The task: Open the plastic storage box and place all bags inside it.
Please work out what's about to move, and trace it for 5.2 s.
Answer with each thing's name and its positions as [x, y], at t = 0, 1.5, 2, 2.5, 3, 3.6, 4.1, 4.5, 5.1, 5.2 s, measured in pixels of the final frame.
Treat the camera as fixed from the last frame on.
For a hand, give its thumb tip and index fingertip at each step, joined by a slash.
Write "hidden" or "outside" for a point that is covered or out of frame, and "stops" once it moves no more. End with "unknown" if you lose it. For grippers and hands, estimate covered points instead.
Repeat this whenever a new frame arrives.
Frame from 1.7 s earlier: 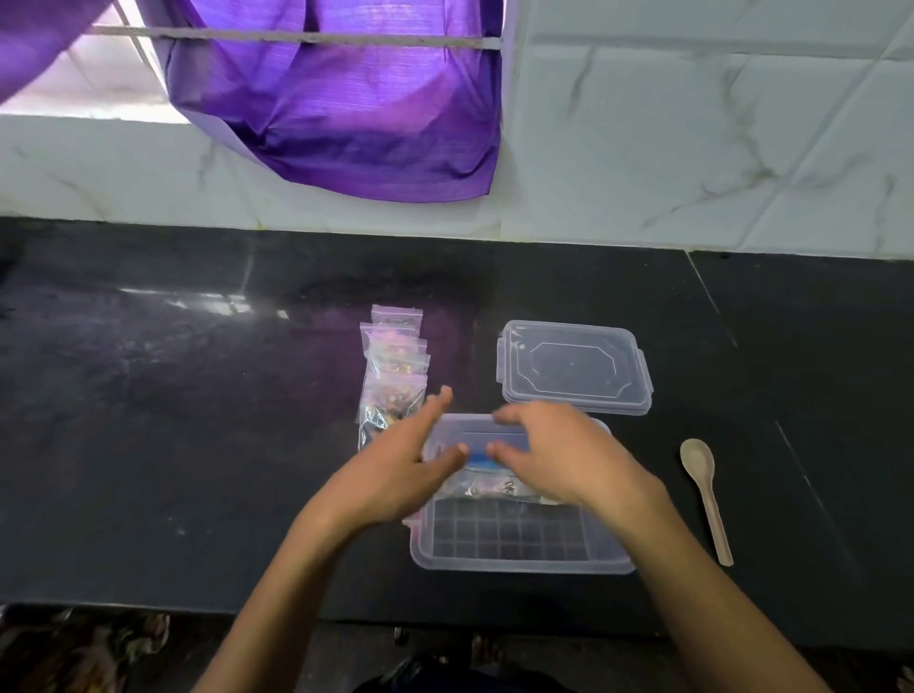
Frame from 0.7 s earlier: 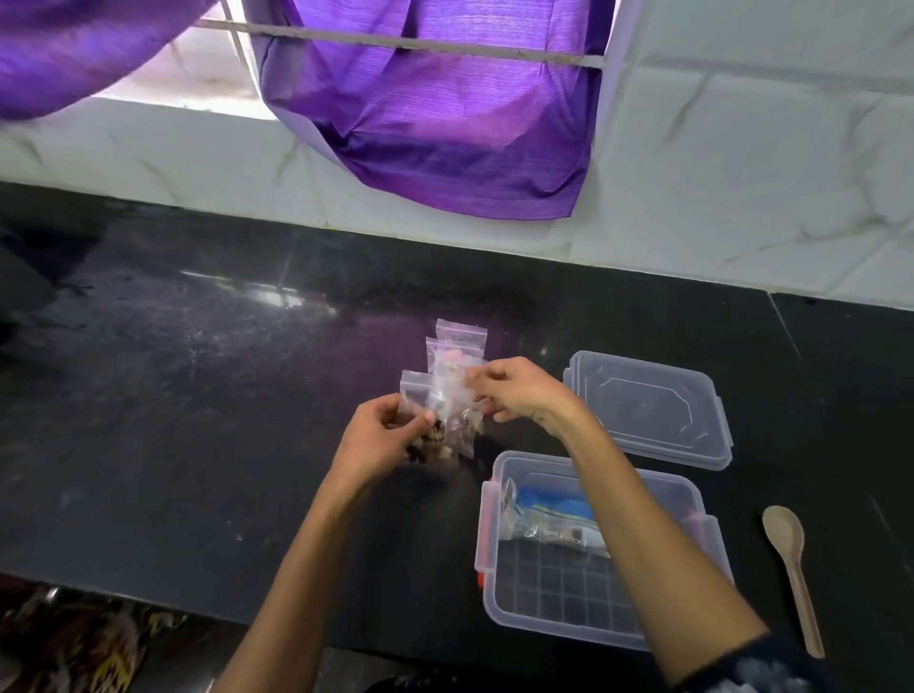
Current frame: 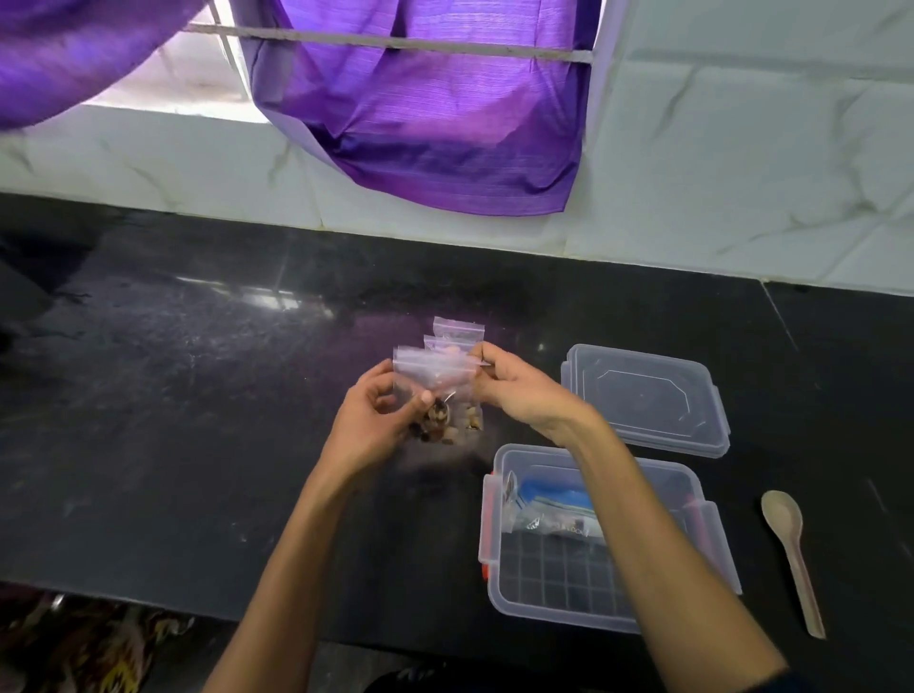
pair of small zip bags of nuts: [440, 400] [565, 563] [554, 557] stops
pair of small zip bags of nuts: [447, 344] [447, 344] [447, 344] [454, 385] [431, 371] [480, 368] [639, 480] [627, 540] [616, 570] [609, 568]
left hand: [432, 394]/[433, 400] [522, 564]/[548, 493] [521, 449]/[503, 403] [458, 400]/[427, 373] [424, 369]/[418, 378] [459, 354]/[459, 366] [613, 450]/[596, 436] [630, 552]/[616, 536] [609, 559]/[639, 473] [600, 550]/[629, 475]
right hand: [458, 379]/[454, 372] [561, 547]/[571, 541] [531, 403]/[545, 408] [472, 380]/[473, 382] [459, 361]/[478, 372] [496, 366]/[492, 373] [640, 485]/[639, 461] [643, 556]/[641, 535] [621, 563]/[609, 509] [618, 561]/[606, 513]

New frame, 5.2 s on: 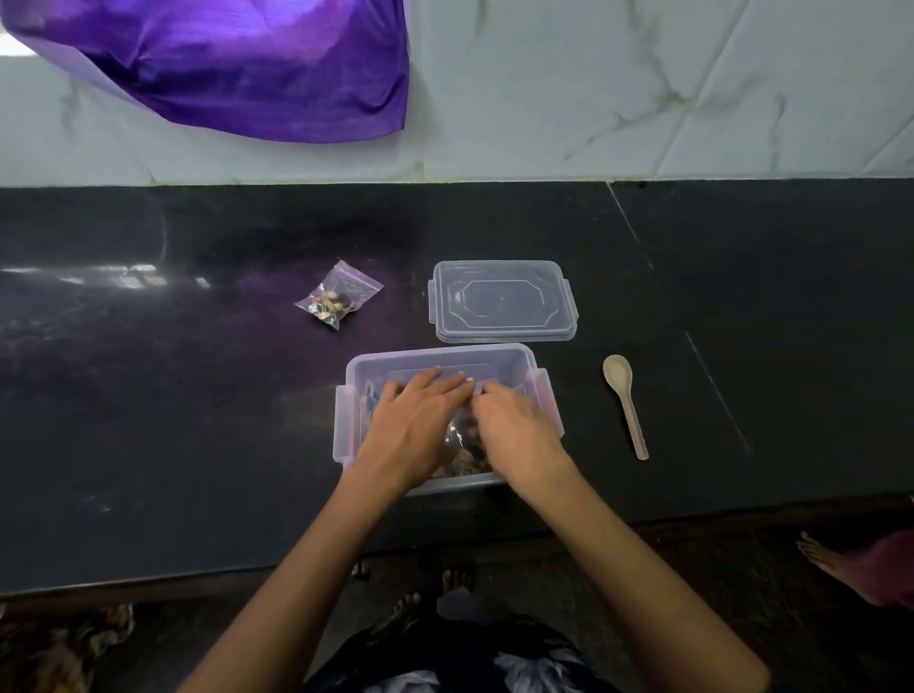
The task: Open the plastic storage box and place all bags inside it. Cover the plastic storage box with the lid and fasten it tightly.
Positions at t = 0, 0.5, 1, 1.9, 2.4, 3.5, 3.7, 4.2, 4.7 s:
single small zip bag of nuts: [338, 294] [338, 294] [339, 297] [359, 270] [449, 408] [449, 421] stops
left hand: [460, 432]/[479, 362] [454, 441]/[466, 377] [315, 303]/[297, 307] [321, 258]/[321, 270] [422, 388]/[407, 379] [427, 449]/[432, 382] [419, 426]/[425, 353] [459, 290]/[435, 267] [436, 304]/[439, 299]
right hand: [478, 438]/[467, 401] [487, 423]/[464, 396] [373, 298]/[372, 267] [369, 262]/[371, 266] [471, 403]/[480, 407] [447, 422]/[463, 403] [487, 402]/[465, 361] [538, 290]/[555, 258] [560, 295]/[559, 287]

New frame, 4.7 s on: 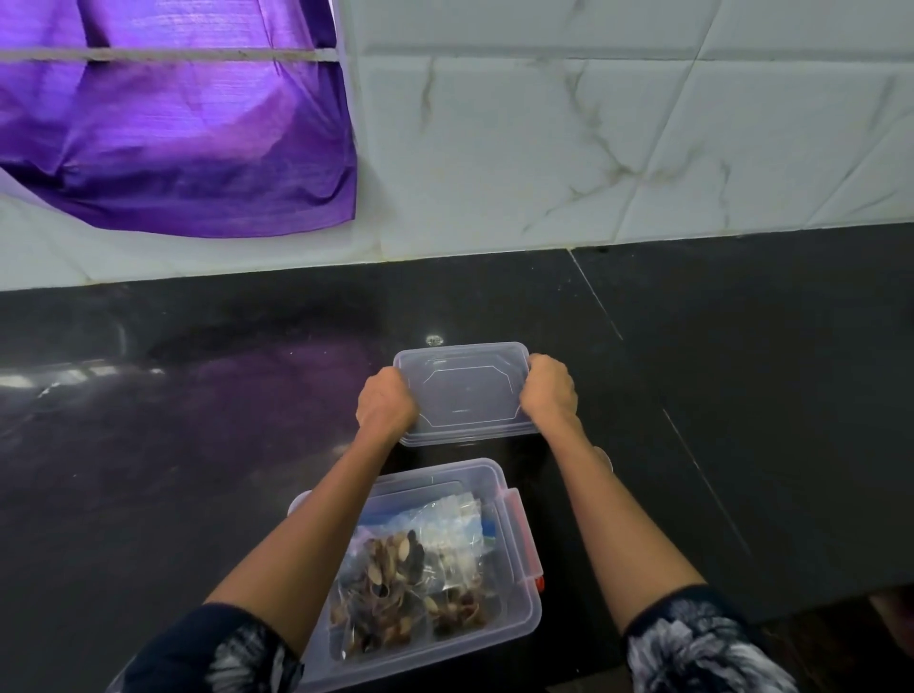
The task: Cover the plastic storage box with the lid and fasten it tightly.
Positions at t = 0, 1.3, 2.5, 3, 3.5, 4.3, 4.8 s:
clear plastic lid: [464, 391] [404, 562] [417, 546] [416, 551] [421, 546] [417, 546] [413, 544]
left hand: [398, 401]/[401, 392] [287, 600]/[263, 544] [290, 584]/[296, 588] [293, 566]/[282, 558] [288, 562]/[298, 571] [396, 555]/[353, 486] [394, 554]/[353, 486]
right hand: [529, 380]/[527, 370] [515, 532]/[506, 491] [373, 568]/[364, 501] [375, 565]/[365, 498] [373, 568]/[365, 501] [502, 514]/[505, 536] [511, 499]/[518, 513]

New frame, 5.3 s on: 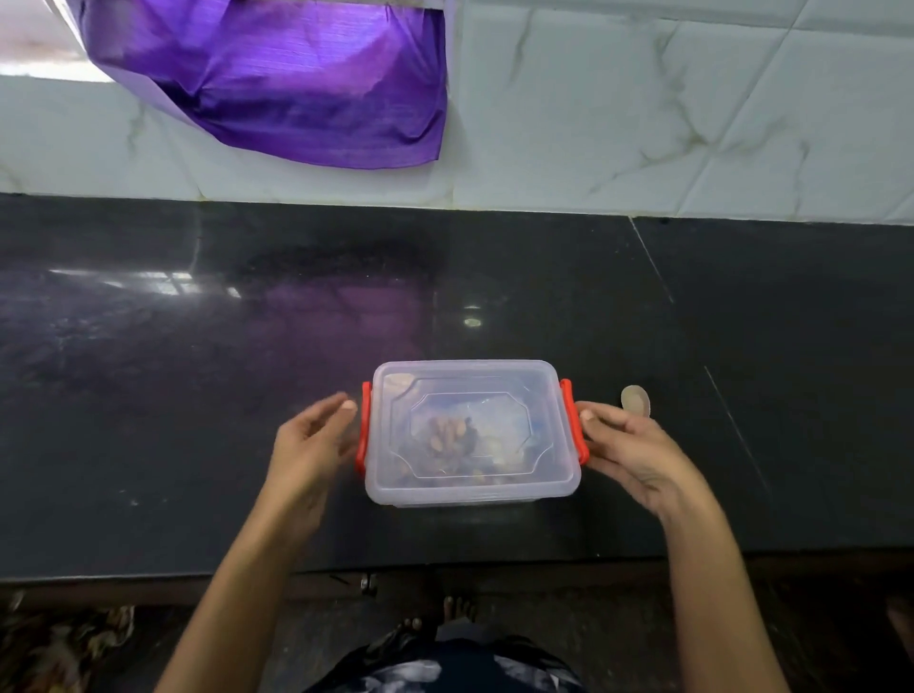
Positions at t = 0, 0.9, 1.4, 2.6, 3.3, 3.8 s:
clear plastic lid: [470, 430] [460, 313] [428, 271] [418, 270] stops
clear storage box with red latches: [470, 443] [461, 328] [428, 279] [418, 286] stops
beige spoon: [637, 404] [637, 404] [637, 404] [637, 404] [653, 424] [549, 318]
left hand: [352, 403]/[360, 391] [351, 321]/[361, 319] [410, 339]/[413, 334] [464, 356]/[453, 354] [583, 420]/[556, 389] [495, 346]/[473, 319]
right hand: [581, 417]/[568, 407] [556, 284]/[538, 279] [456, 205]/[435, 209] [529, 260]/[520, 247] [640, 450]/[644, 444] [545, 335]/[540, 332]

